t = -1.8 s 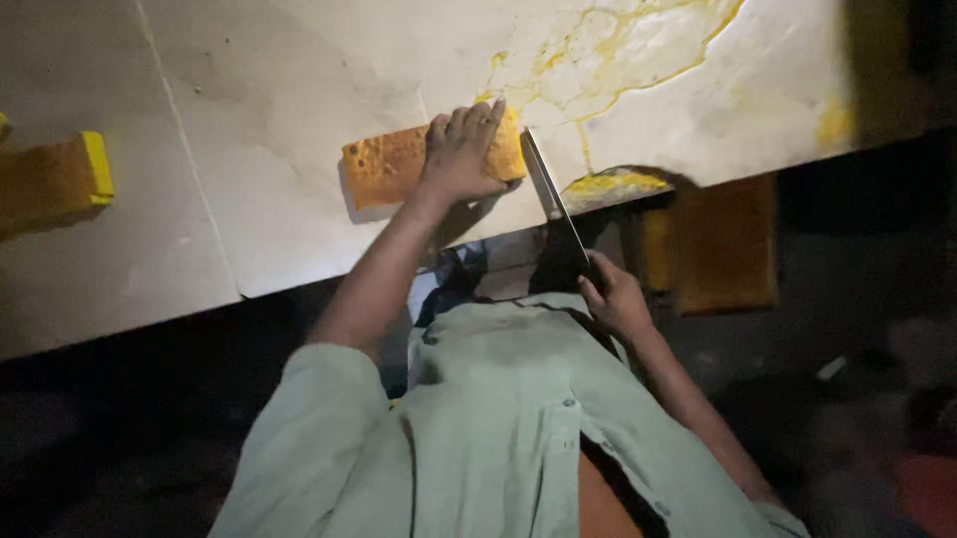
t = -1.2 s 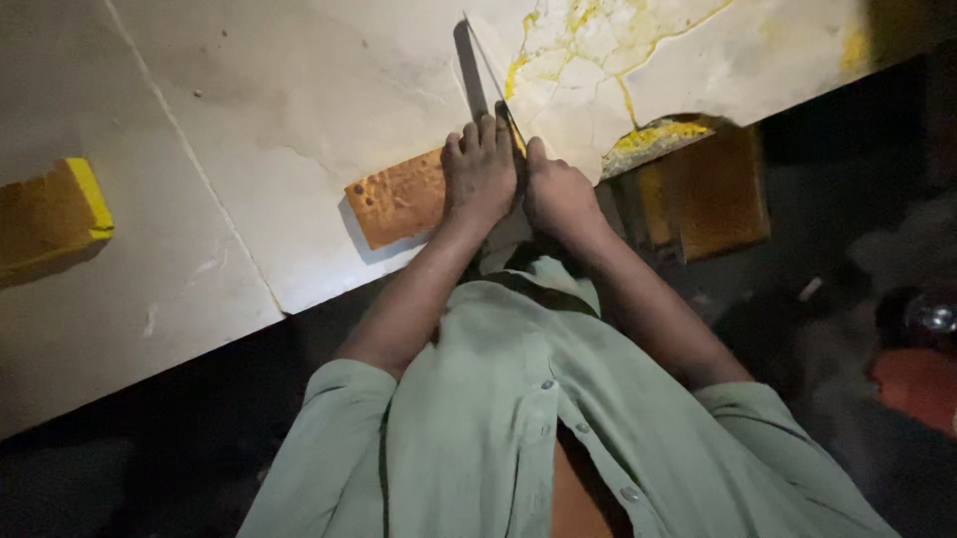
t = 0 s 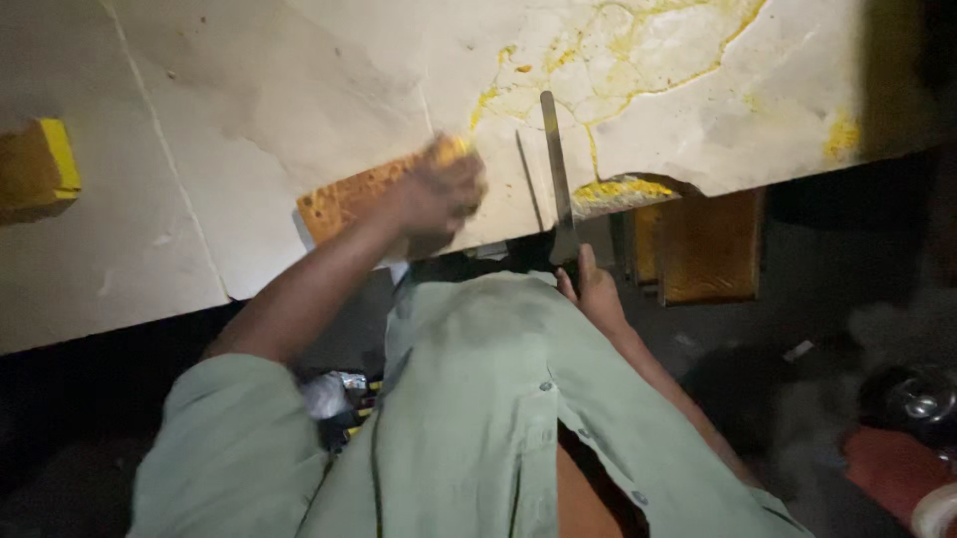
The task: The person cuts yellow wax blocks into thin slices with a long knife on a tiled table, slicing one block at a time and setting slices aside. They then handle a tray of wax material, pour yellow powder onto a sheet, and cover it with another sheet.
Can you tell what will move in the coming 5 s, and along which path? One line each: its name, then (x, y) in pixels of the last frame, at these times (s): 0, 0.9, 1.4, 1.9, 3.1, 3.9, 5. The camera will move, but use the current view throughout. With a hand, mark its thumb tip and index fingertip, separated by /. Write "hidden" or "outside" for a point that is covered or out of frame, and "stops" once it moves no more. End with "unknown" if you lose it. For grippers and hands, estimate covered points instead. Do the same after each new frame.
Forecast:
long knife: (559, 179) (367, 39) (378, 86) (416, 202) outside (700, 56) (484, 137)
brown-topped yellow block: (386, 194) (346, 130) (356, 131) (356, 145) outside (395, 163) (410, 205)
long yellow trimmed strip: hidden hidden hidden (403, 168) outside hidden hidden
left hand: (464, 189)/(469, 167) (346, 195)/(319, 150) (371, 188)/(346, 151) (387, 192)/(365, 145) (299, 2)/outside (452, 182)/(426, 98) (485, 184)/(470, 140)
right hand: (561, 274)/(581, 252) (377, 132)/(391, 88) (374, 170)/(400, 140) (442, 296)/(451, 259) outside (699, 136)/(715, 135) (506, 246)/(517, 201)

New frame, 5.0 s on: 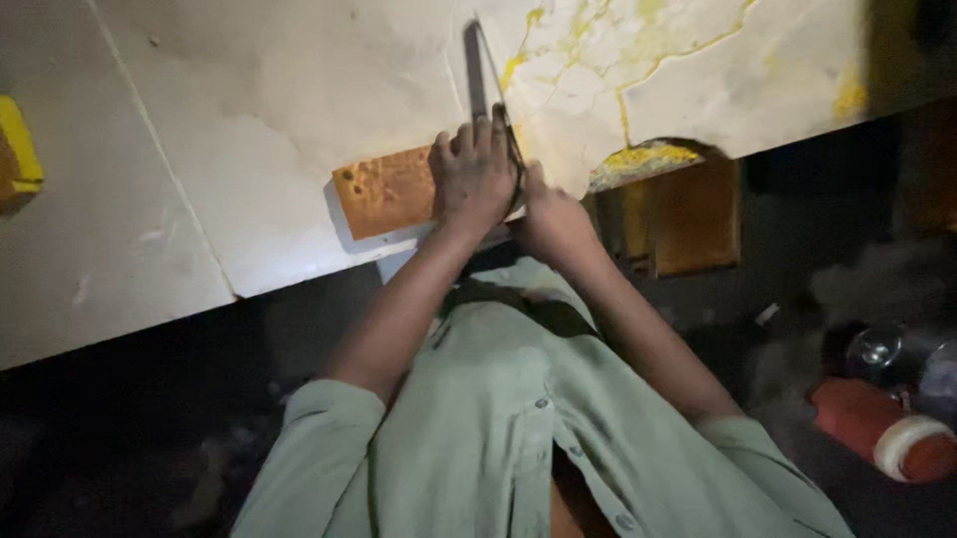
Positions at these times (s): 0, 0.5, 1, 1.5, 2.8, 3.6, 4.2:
long knife: (505, 108) (504, 120) (516, 177) (526, 203) (515, 207) (500, 190) (505, 210)
left hand: (506, 158)/(491, 111) (508, 161)/(486, 108) (504, 164)/(482, 113) (494, 168)/(474, 116) (483, 163)/(460, 112) (474, 165)/(451, 114) (468, 167)/(444, 115)
right hand: (532, 221)/(541, 174) (524, 226)/(543, 190) (543, 278)/(547, 222) (544, 313)/(558, 263) (525, 313)/(549, 254) (516, 302)/(531, 247) (536, 290)/(527, 253)

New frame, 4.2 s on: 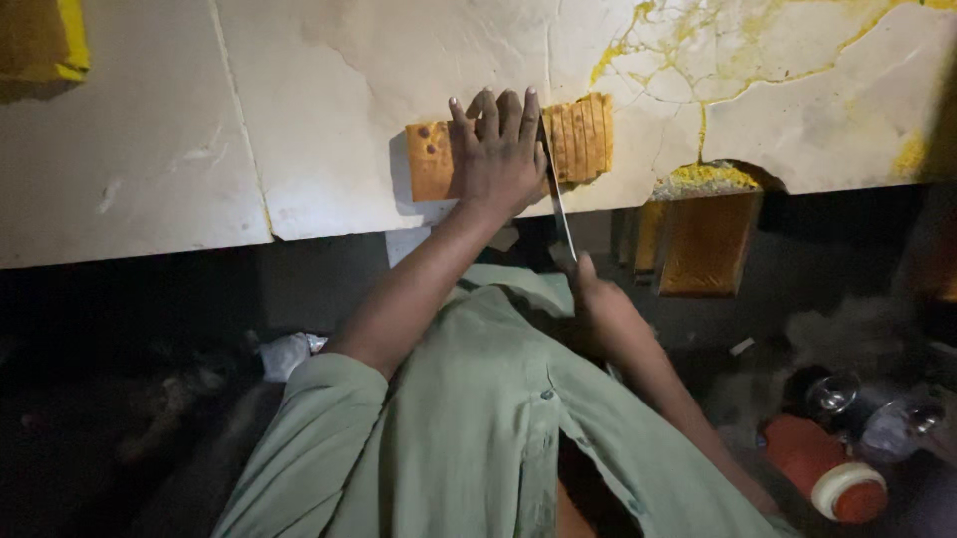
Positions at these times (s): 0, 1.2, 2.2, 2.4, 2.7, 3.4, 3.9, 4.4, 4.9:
long knife: (558, 202) (545, 187) (520, 102) (517, 130) (519, 157) (509, 130) (516, 192) (505, 169) (473, 71)
left hand: (537, 150)/(528, 92) (524, 149)/(511, 92) (512, 141)/(499, 89) (512, 145)/(496, 88) (510, 148)/(494, 89) (503, 142)/(485, 83) (496, 150)/(479, 89) (488, 145)/(471, 87) (475, 125)/(460, 72)
right hand: (572, 287)/(571, 249) (558, 285)/(563, 237) (520, 215)/(537, 172) (523, 249)/(540, 194) (539, 265)/(544, 209) (501, 239)/(538, 192) (524, 294)/(539, 244) (520, 279)/(535, 216) (469, 183)/(489, 132)

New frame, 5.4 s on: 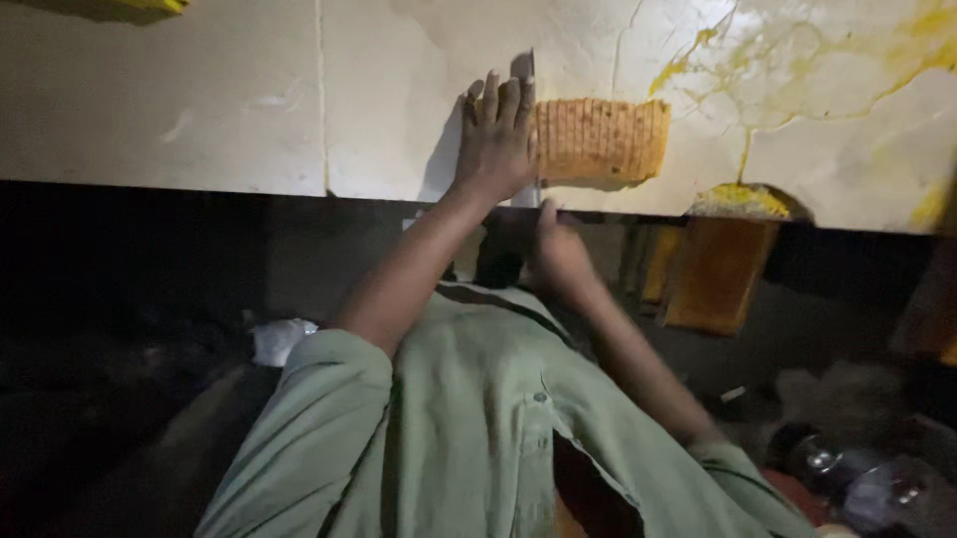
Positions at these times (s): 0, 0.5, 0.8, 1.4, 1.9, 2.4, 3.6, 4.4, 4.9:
long knife: (537, 143) (545, 197) (536, 115) (529, 137) (533, 196) (514, 118) (504, 78) (504, 74) (492, 106)
left hand: (531, 138)/(523, 82) (530, 141)/(525, 84) (527, 142)/(516, 88) (521, 139)/(512, 86) (513, 140)/(510, 86) (506, 134)/(500, 80) (498, 136)/(494, 73) (483, 130)/(469, 78) (481, 137)/(476, 88)
right hand: (530, 243)/(552, 192) (536, 315)/(569, 254) (522, 233)/(549, 184) (521, 238)/(545, 197) (520, 308)/(547, 259) (495, 241)/(530, 183) (489, 191)/(515, 141) (485, 195)/(511, 162) (476, 219)/(505, 177)

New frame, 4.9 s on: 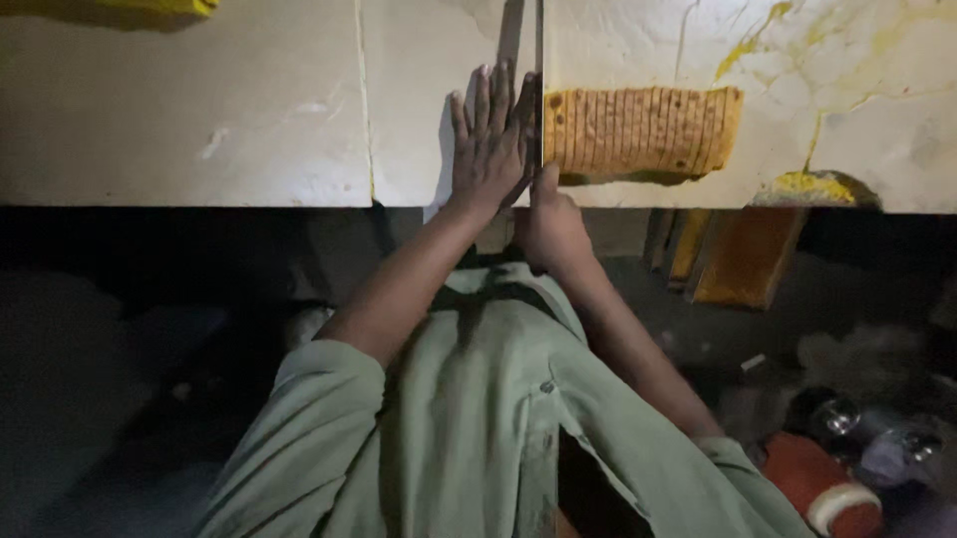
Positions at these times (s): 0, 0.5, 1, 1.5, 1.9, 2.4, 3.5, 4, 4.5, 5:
long knife: (540, 93) (534, 124) (683, 167) (759, 39) outside outside outside hidden hidden hidden
brown-topped yellow block: (631, 131) (629, 133) (619, 126) (619, 126) (498, 108) outside hidden hidden hidden hidden
small yellow end slice: hidden hidden (480, 82) outside hidden hidden hidden hidden outside outside
left hand: (529, 128)/(525, 75) (519, 132)/(513, 80) (505, 128)/(500, 73) (631, 62)/outside (443, 172)/(411, 107) (197, 8)/outside (598, 196)/(599, 129) (787, 217)/(832, 167) (799, 204)/(845, 161) (767, 189)/(833, 144)
right hand: (522, 215)/(553, 169) (522, 236)/(541, 189) (627, 255)/(654, 236) (732, 159)/(748, 135) (606, 93)/(607, 74) outside outside outside (758, 291)/(783, 284) (710, 298)/(706, 296)

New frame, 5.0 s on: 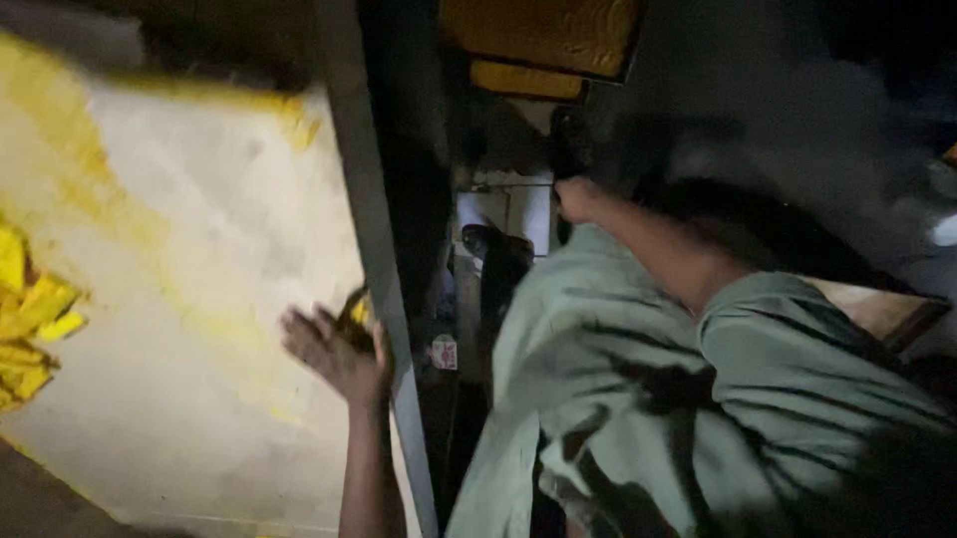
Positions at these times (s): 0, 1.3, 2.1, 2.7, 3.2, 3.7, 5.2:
long knife: hidden hidden hidden hidden outside (199, 445) (138, 325)
metal tray with golden-brown slab: hidden (656, 276) (254, 469) (281, 417) (281, 391) (259, 404) (247, 457)
left hand: (375, 319)/(314, 305) (423, 354)/(333, 322) (345, 513)/(310, 517) (330, 405)/(291, 419) (284, 456)/(256, 488) (260, 444)/(254, 448) (252, 474)/(228, 473)
right hand: (547, 206)/(552, 189) (605, 272)/(649, 254) (358, 484)/(343, 484) outside (86, 189)/(127, 188) (201, 427)/(193, 456) (197, 350)/(135, 326)

